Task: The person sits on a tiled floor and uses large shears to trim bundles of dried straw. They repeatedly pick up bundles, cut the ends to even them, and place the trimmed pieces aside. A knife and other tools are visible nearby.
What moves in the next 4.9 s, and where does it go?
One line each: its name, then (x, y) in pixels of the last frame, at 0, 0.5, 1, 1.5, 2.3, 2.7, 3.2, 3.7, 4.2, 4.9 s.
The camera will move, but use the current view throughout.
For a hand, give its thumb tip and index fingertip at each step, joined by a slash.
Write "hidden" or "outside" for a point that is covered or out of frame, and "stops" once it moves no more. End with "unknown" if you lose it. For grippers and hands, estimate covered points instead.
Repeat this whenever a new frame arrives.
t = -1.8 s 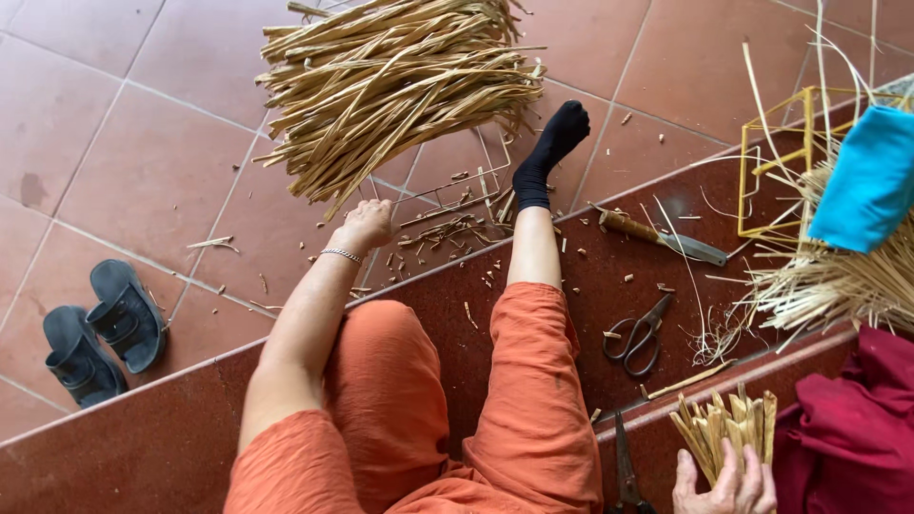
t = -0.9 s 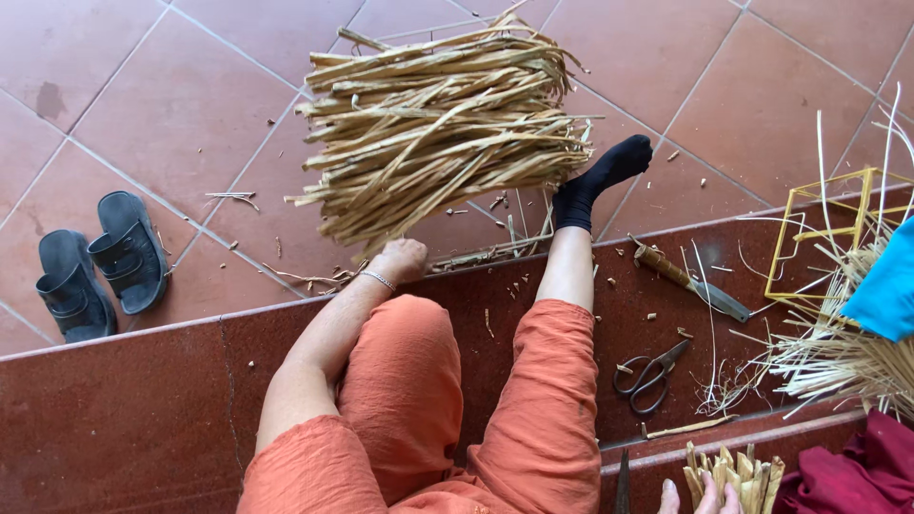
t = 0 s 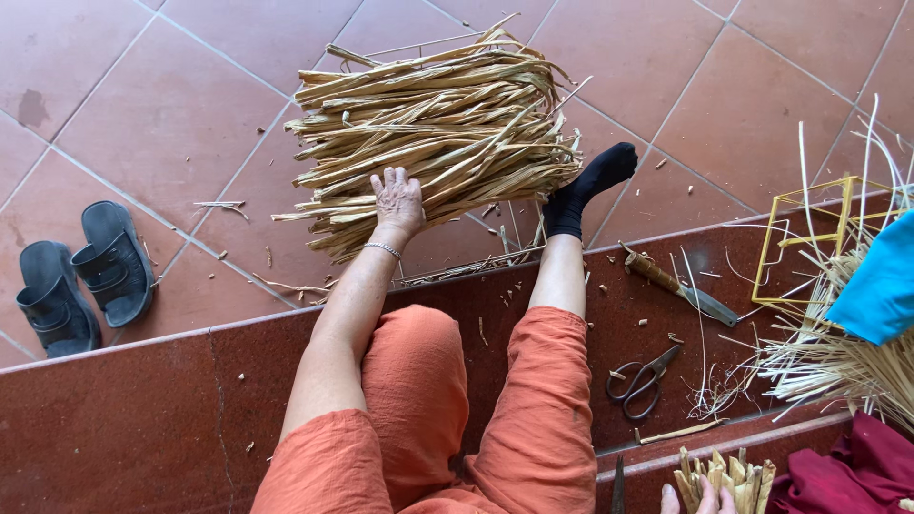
handful of dried straw stalks: (414, 193) (410, 198) (407, 187) (410, 129) (528, 204) (529, 236) (596, 262) (729, 366) (681, 349) (560, 239)
few loose straw strands: hidden hidden hidden hidden hidden hidden (512, 199) (471, 136) (476, 153) hidden
left hand: (420, 205)/(414, 184) (426, 199)/(418, 175) (412, 182)/(407, 168) (398, 156)/(394, 143) (546, 232)/(547, 222) (539, 234)/(545, 214) (535, 218)/(543, 193) (470, 153)/(467, 138) (476, 205)/(487, 166) (587, 286)/(603, 264)
right hand: (666, 472)/(711, 468) (666, 470)/(710, 465) (659, 476)/(700, 465) (670, 469)/(706, 467) (522, 356)/(575, 296) (527, 326)/(520, 306) (577, 316)/(563, 301) (701, 389)/(696, 356) (661, 384)/(642, 379) (583, 388)/(585, 356)

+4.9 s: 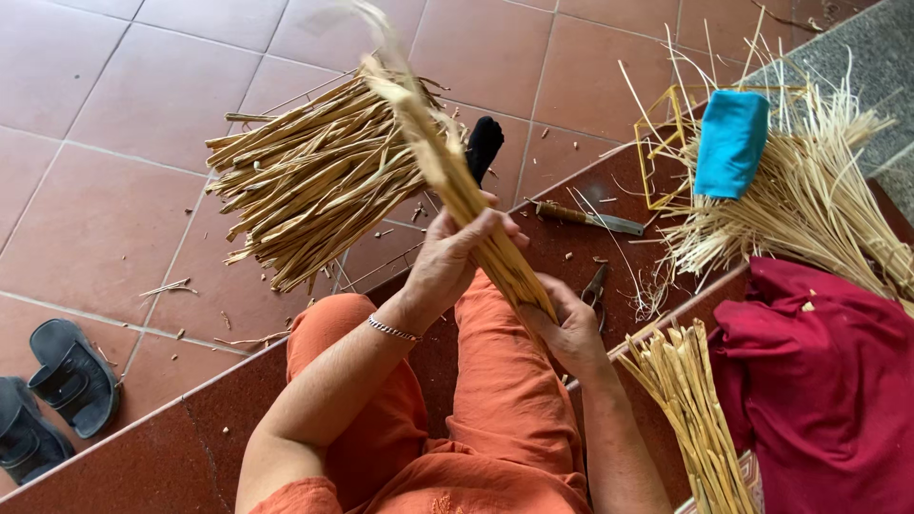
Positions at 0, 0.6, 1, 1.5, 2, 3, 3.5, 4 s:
handful of dried straw stalks: (457, 193) (462, 285) (552, 293) (483, 318) (481, 323) (466, 313) (465, 302) (450, 294)
small dark metal scissors: (594, 293) (594, 293) (594, 293) (594, 293) (594, 293) (577, 300) (584, 300) (553, 321)
left hand: (483, 214)/(492, 196) (450, 282)/(457, 278) (514, 375)/(516, 348) (498, 307)/(507, 302) (495, 318)/(497, 307) (486, 312)/(487, 308) (488, 295)/(492, 289) (473, 288)/(475, 285)
right hand: (527, 315)/(524, 292) (542, 280)/(521, 264) (526, 309)/(518, 302) (483, 345)/(480, 333) (510, 321)/(505, 308) (564, 315)/(583, 306) (572, 283)/(577, 296) (556, 320)/(528, 293)

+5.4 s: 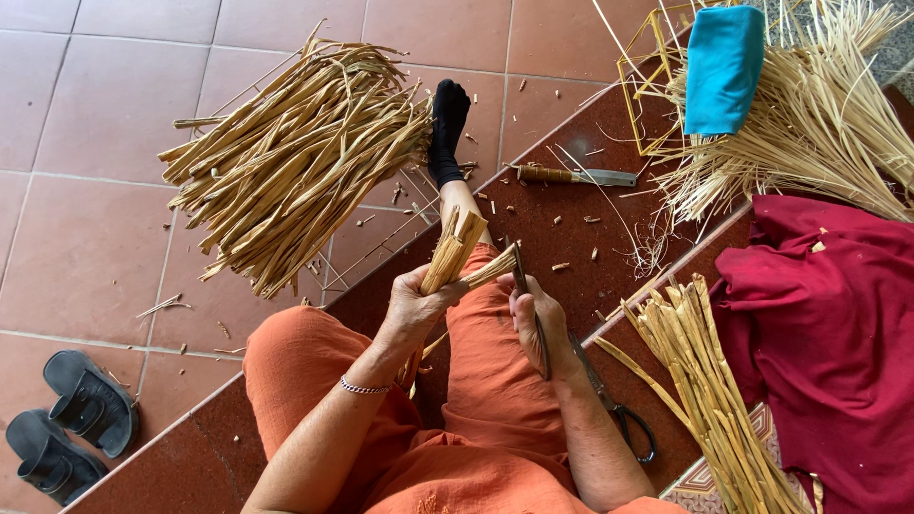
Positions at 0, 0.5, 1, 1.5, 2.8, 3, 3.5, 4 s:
handful of dried straw stalks: (436, 286) (437, 285) (439, 286) (432, 299) (430, 311) (440, 308) (438, 309) (433, 307)
small dark metal scissors: (528, 300) (530, 302) (534, 303) (587, 261) (560, 262) stops
large black-handled shears: (614, 405) (614, 405) (614, 405) (614, 405) (613, 401) (604, 401) (594, 382) (438, 399)
left hand: (463, 285)/(461, 282) (462, 288)/(461, 287) (465, 290)/(465, 290) (452, 294)/(454, 297) (437, 295)/(455, 297) (452, 297)/(469, 297) (456, 297)/(474, 287) (452, 292)/(469, 300)
right hand: (525, 296)/(502, 284) (531, 298)/(510, 301) (536, 295)/(514, 307) (583, 239)/(567, 251) (591, 455)/(604, 433) (602, 448)/(616, 426) (589, 397)/(584, 364) (513, 363)/(501, 311)

